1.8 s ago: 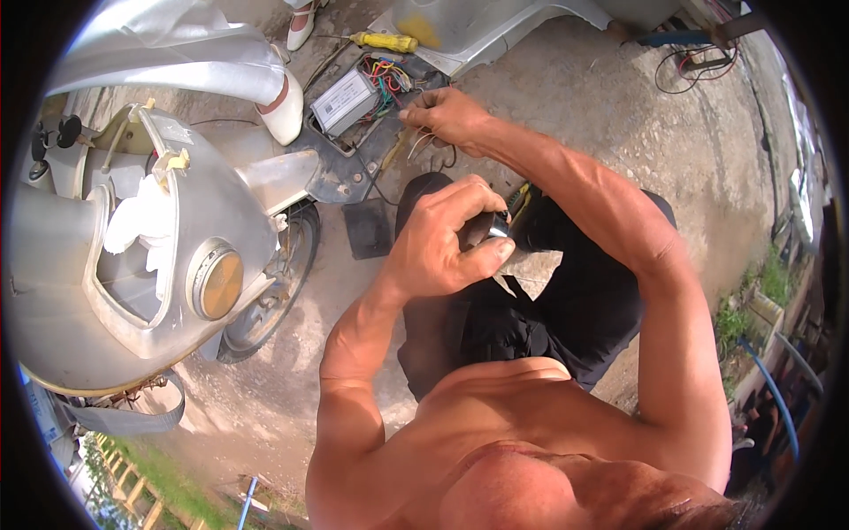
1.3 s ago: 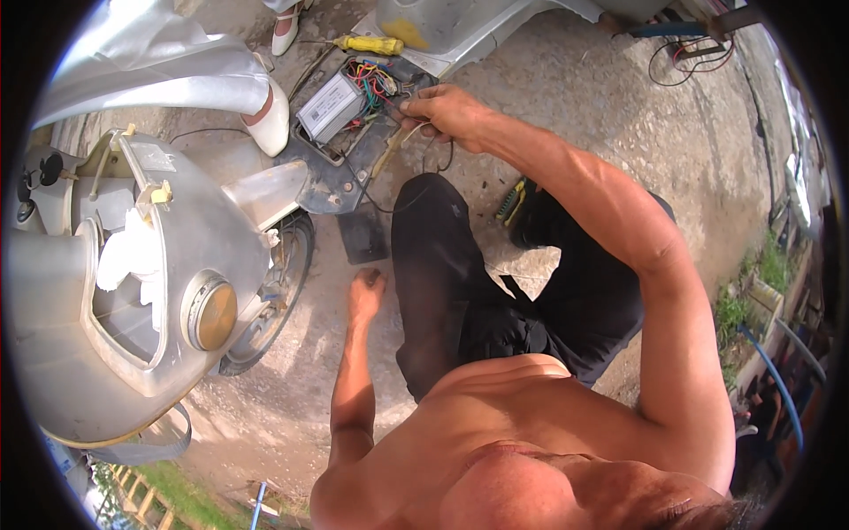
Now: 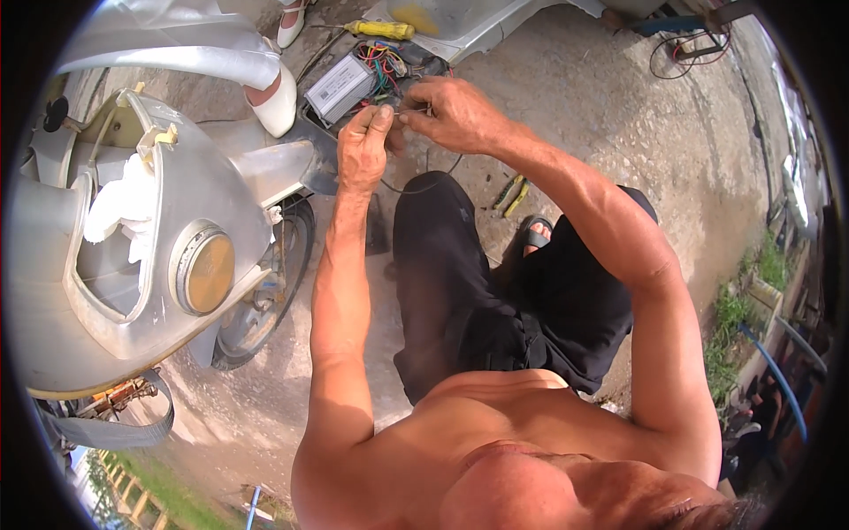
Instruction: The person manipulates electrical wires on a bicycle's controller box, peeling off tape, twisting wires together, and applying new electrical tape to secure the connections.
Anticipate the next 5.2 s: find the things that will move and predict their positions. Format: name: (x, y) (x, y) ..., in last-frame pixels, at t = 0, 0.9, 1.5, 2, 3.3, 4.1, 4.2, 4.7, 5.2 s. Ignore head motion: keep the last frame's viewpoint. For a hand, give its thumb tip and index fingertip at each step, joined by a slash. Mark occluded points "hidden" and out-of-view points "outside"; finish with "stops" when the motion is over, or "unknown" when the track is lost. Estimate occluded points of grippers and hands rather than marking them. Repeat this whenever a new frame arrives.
black cable with thin colored wire ends: (431, 122) (431, 142) (427, 143) (431, 141) stops
left hand: (385, 108)/(399, 124) (360, 102)/(361, 104) (363, 100)/(366, 96) (364, 102)/(369, 95) (370, 111)/(366, 85) (361, 97)/(368, 113) (369, 100)/(367, 106) (373, 99)/(370, 115) (378, 99)/(371, 108)
right hand: (412, 117)/(410, 111) (387, 89)/(382, 81) (386, 100)/(380, 90) (391, 99)/(384, 91) (390, 101)/(388, 93) stops

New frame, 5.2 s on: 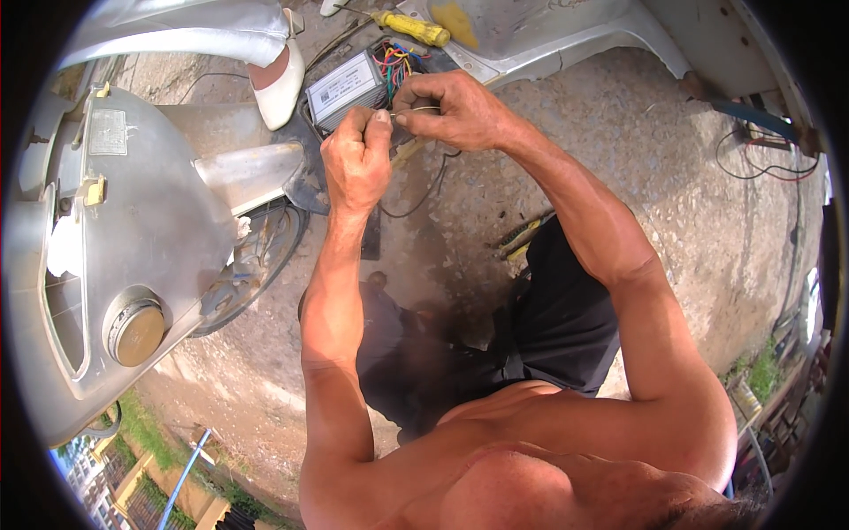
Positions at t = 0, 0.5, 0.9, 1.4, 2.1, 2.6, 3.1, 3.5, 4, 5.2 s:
roll of black electrical tape: (377, 280) (377, 280) (377, 280) (377, 280) (377, 280) (377, 280) (377, 280) (377, 280) (377, 280) (395, 268)
left hand: (387, 113)/(379, 121) (387, 122)/(381, 114) (381, 112)/(384, 128) (387, 110)/(382, 120) (410, 125)/(407, 118) (413, 125)/(418, 129) (410, 124)/(406, 132) (394, 115)/(407, 115) (407, 110)/(411, 116) (401, 280)/(394, 277)
right hand: (404, 120)/(406, 112) (404, 119)/(408, 112) (405, 118)/(409, 112) (403, 121)/(406, 113) (436, 131)/(438, 126) (429, 146)/(431, 137) (426, 152)/(431, 146) (426, 153)/(427, 144) (426, 129)/(430, 117) (411, 119)/(415, 122)

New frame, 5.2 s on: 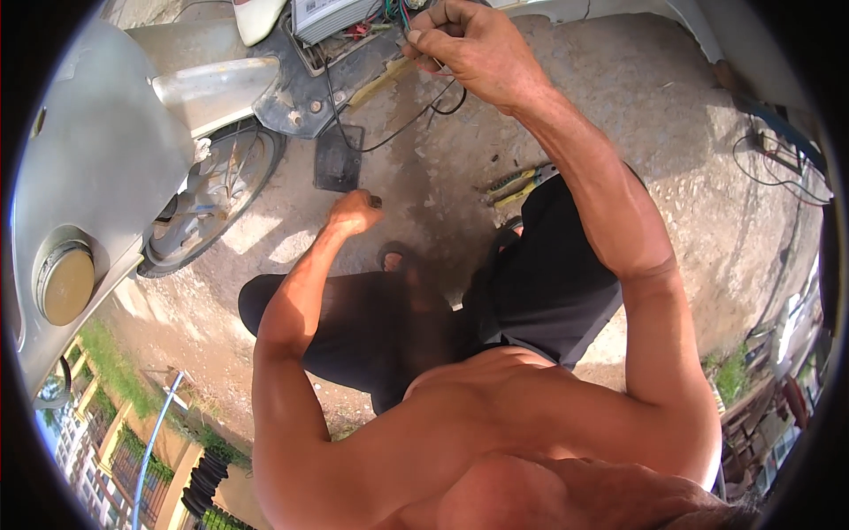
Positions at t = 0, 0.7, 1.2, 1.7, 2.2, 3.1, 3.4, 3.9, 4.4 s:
roll of black electrical tape: (374, 201) (387, 61) (381, 70) (384, 69) (382, 53) (431, 50) (451, 50) hidden hidden
black cable with thin colored wire ends: (435, 102) (435, 100) (431, 104) (431, 105) (434, 103) (438, 97) (432, 96) (414, 99) (437, 106)
left hand: (379, 216)/(372, 211) (403, 85)/(380, 68) (405, 89)/(383, 74) (375, 87)/(387, 53) (381, 49)/(387, 52) (410, 31)/(414, 36) (412, 33)/(412, 41) (411, 15)/(407, 41) (420, 7)/(400, 15)
right hand: (413, 30)/(417, 37) (427, 46)/(425, 30) (419, 58)/(418, 33) (418, 53)/(420, 36) (436, 41)/(428, 30) (427, 41)/(431, 36) (431, 47)/(438, 31) (427, 37)/(428, 31) (447, 22)/(447, 28)

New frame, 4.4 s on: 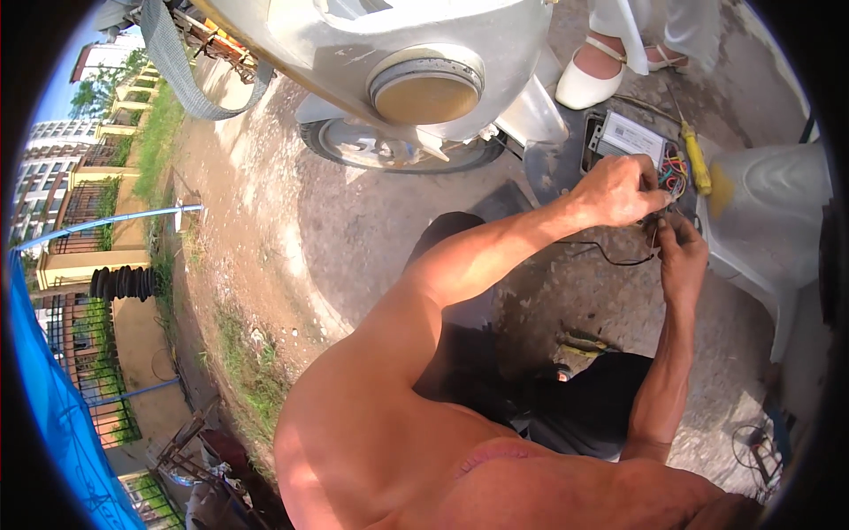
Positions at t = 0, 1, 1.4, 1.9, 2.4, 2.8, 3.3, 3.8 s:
roll of black electrical tape: hidden (635, 191) (632, 191) (637, 193) (639, 196) (640, 198) (641, 200) (617, 198)
black cable with thin colored wire ends: (613, 260) (629, 273) (627, 272) (626, 267) stops
left hand: (663, 201)/(646, 190) (628, 205)/(637, 189) (625, 204)/(632, 188) (630, 202)/(640, 190) (633, 203)/(639, 190) (631, 207)/(638, 191) (631, 205)/(640, 191) (614, 217)/(626, 199)

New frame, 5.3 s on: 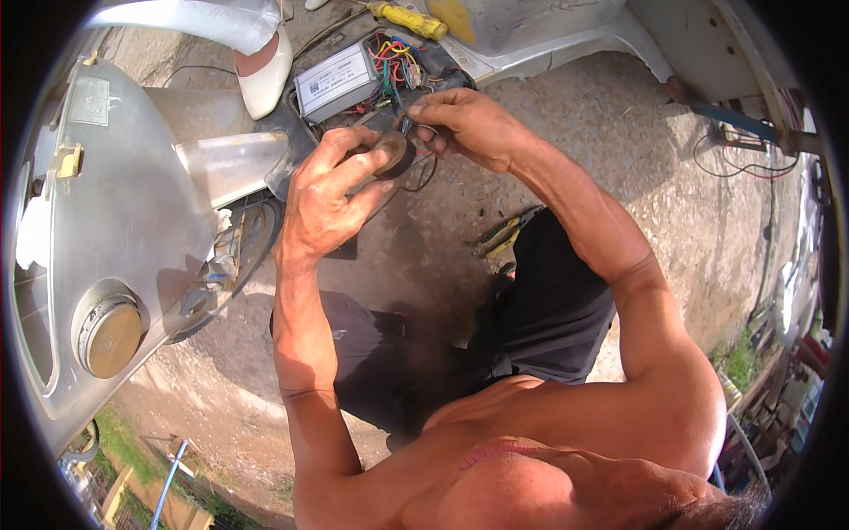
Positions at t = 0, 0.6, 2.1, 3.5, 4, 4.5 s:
roll of black electrical tape: (393, 155) (402, 151) (527, 316) hidden hidden hidden
black cable with thin colored wire ends: (424, 180) (425, 181) (414, 174) (428, 156) (423, 167) (420, 212)
left hand: (376, 186)/(382, 155) (391, 184)/(395, 154) (533, 342)/(517, 317) (406, 162)/(400, 135) (408, 167)/(409, 153) (346, 133)/(346, 132)
right hand: (407, 110)/(410, 126) (400, 120)/(417, 132) (408, 116)/(412, 126) (419, 97)/(410, 115) (422, 130)/(413, 87) (416, 174)/(406, 157)

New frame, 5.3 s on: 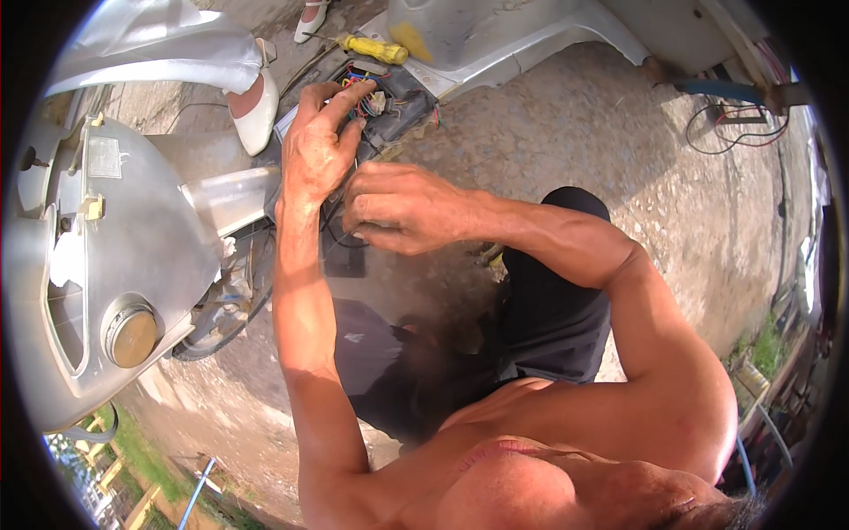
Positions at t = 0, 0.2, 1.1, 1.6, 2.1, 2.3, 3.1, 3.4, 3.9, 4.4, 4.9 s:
black cable with thin colored wire ends: (340, 238) (340, 239) (435, 134) (433, 138) (416, 169) (401, 195) stops
left hand: (356, 116)/(362, 92) (354, 97)/(357, 80) (313, 128)/(311, 120) (391, 145)/(387, 116) (329, 123)/(328, 115) (323, 132)/(327, 121) stops
right hand: (365, 236)/(358, 226) (368, 225)/(359, 221) (460, 41)/(450, 39) (453, 44)/(443, 44) (373, 105)/(380, 106) (351, 130)/(358, 123) (348, 133)/(352, 121) (349, 135)/(349, 122) stops

